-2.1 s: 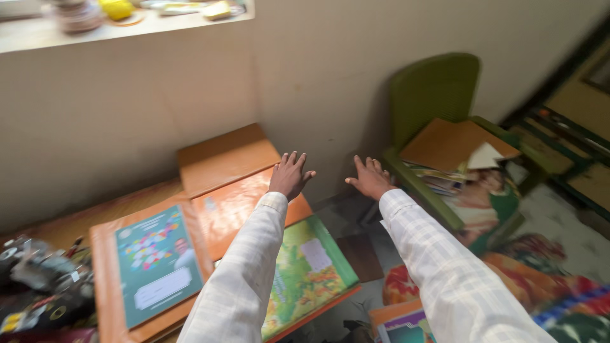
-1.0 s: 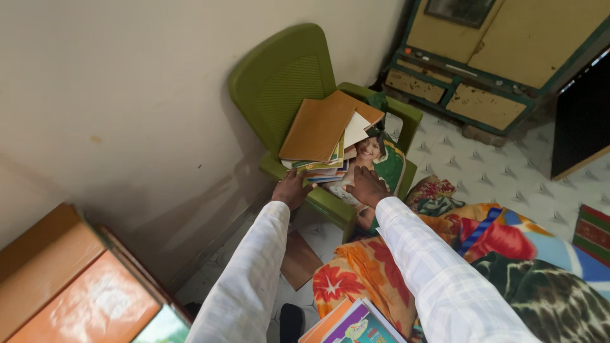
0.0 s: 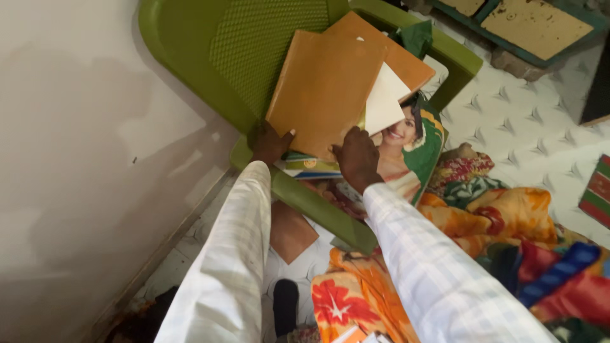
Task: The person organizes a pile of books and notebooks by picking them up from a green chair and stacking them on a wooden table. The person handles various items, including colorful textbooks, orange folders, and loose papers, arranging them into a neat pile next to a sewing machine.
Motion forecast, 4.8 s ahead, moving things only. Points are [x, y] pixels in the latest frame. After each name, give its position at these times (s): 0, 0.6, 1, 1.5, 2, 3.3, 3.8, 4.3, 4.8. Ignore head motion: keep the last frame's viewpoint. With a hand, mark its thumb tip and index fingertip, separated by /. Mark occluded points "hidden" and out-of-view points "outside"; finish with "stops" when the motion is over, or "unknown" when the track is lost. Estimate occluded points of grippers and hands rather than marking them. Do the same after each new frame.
brown paper-covered notebook: [326, 93] [328, 112] [332, 116] outside outside outside outside outside outside
left hand: [294, 133]/[264, 118] [295, 131]/[289, 129] [281, 136]/[285, 114] outside outside outside unknown
right hand: [331, 149]/[352, 139] [367, 161]/[370, 150] [387, 142]/[382, 140] [236, 185]/[227, 152] outside outside outside outside outside

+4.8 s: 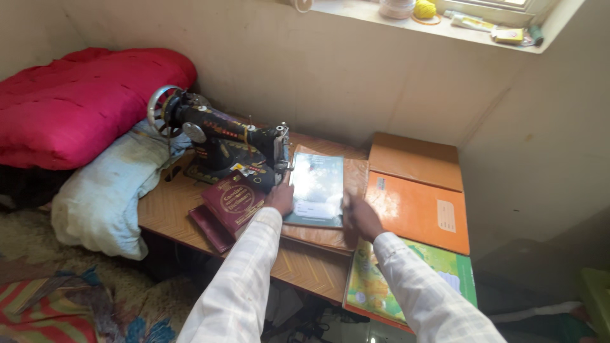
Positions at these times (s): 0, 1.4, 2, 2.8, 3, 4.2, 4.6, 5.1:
brown paper-covered notebook: [343, 205] [325, 197] [312, 193] stops
left hand: [292, 201]/[292, 194] [306, 227]/[310, 193] [411, 202]/[408, 181] outside outside outside outside outside
right hand: [349, 206]/[349, 191] [337, 240]/[344, 211] [476, 237]/[493, 216] outside outside outside outside outside

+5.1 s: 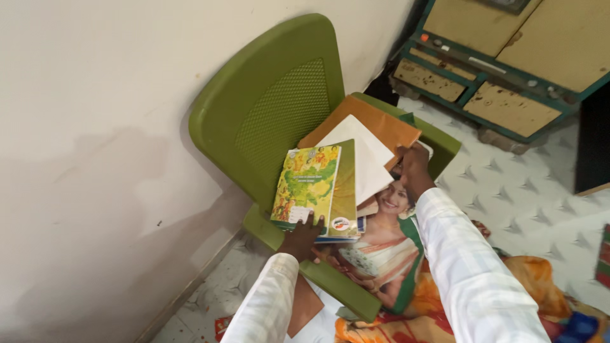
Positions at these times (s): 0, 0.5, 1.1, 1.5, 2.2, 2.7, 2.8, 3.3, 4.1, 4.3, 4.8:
orange-brown paper-covered notebook: [367, 129] [481, 128] [307, 285] outside outside outside outside outside outside outside outside
left hand: [315, 263]/[323, 217] [334, 248]/[322, 213] [60, 310]/[74, 227] outside unknown
right hand: [399, 146]/[401, 146] [530, 87]/[535, 94] [502, 76]/[484, 101] outside outside outside outside outside outside outside outside

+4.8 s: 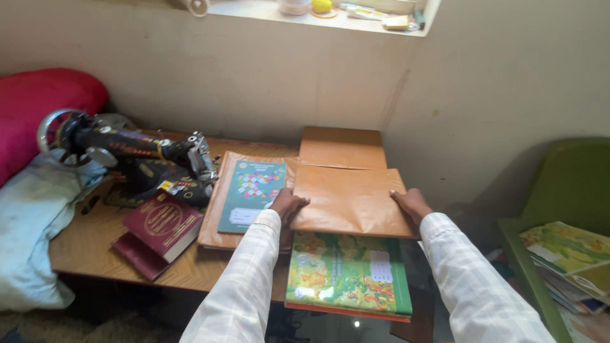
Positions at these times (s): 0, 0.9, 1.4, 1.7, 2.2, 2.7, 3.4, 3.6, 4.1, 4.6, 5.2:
orange-brown paper-covered notebook: [351, 200] [325, 216] [330, 216] [281, 225] [273, 226] [249, 213] [251, 215] [253, 214] [254, 215] [245, 218] [255, 212]
teal notebook with colorful diamonds: [253, 196] [257, 196] [236, 134] [253, 181] [262, 188] [268, 207] stops
left hand: [309, 200]/[307, 195] [253, 213]/[240, 211] [224, 154]/[211, 151] [238, 193]/[228, 191] [242, 200]/[232, 198] [250, 219]/[239, 209] [246, 234]/[215, 219] [244, 234]/[221, 218] [243, 233]/[233, 223] [241, 256]/[248, 220] [245, 236]/[248, 216]
right hand: [390, 192]/[398, 199] [368, 213]/[364, 213] [349, 226]/[355, 217] [286, 246]/[282, 239] [272, 249]/[264, 244] [304, 221]/[314, 210] [303, 230]/[302, 227] [302, 236]/[301, 228] [303, 236]/[301, 217] [299, 243]/[297, 205] [292, 258]/[292, 224]

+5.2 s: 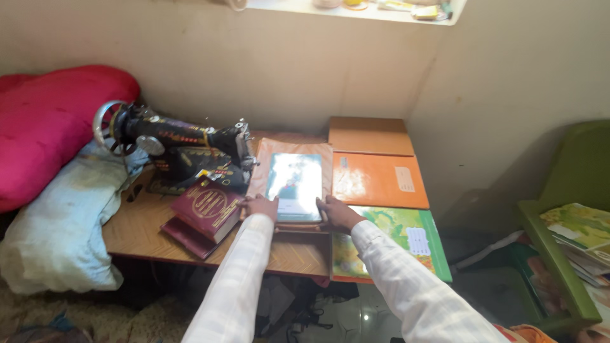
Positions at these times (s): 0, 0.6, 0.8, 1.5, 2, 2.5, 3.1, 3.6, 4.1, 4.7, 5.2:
green-yellow illustrated notebooks: [579, 227] [579, 227] [579, 227] [579, 227] [579, 227] [579, 227] [575, 232] [609, 238] outside [489, 188] [374, 179]
left hand: [273, 212]/[273, 195] [434, 172]/[432, 146] [490, 189]/[492, 161] [599, 262]/outside [581, 276]/[587, 254] [554, 274]/[563, 256] [545, 263]/[551, 249] [571, 268]/[579, 261] [594, 221]/[571, 209] [466, 155]/[453, 152] [334, 158]/[315, 169]
right hand: [318, 231]/[316, 200] [489, 197]/[507, 179] [551, 230]/[576, 217] outside outside [584, 287]/[607, 284] [573, 278]/[588, 278] [594, 264]/[585, 266] outside [529, 188]/[521, 194] [442, 182]/[430, 177]

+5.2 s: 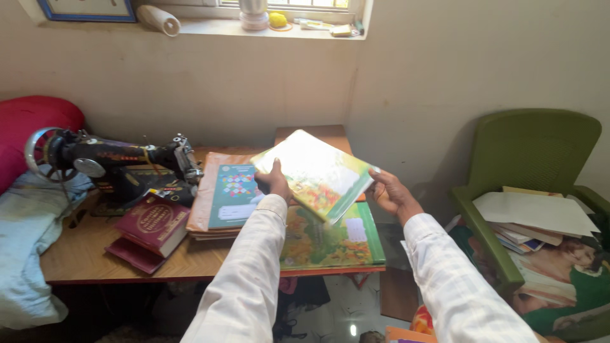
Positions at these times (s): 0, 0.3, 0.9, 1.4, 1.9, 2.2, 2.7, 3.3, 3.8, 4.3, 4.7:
green-yellow illustrated notebooks: [315, 174] [309, 191] [321, 182] stops
left hand: [278, 159]/[264, 171] [280, 178]/[263, 186] [293, 190]/[278, 188] [290, 193]/[284, 188] [286, 190]/[285, 188] [286, 191]/[286, 188] [305, 201]/[292, 189] [300, 198]/[298, 195] [301, 203]/[301, 187] [311, 200]/[304, 193] [305, 205]/[297, 198]
right hand: [370, 171]/[362, 168] [348, 192]/[349, 184] [353, 186]/[356, 177] [344, 184]/[352, 171] [346, 182]/[353, 178] [346, 186]/[355, 183] [350, 189]/[358, 176] [347, 202]/[349, 191] [346, 205]/[348, 193] [346, 211]/[348, 192] [341, 216]/[345, 195]

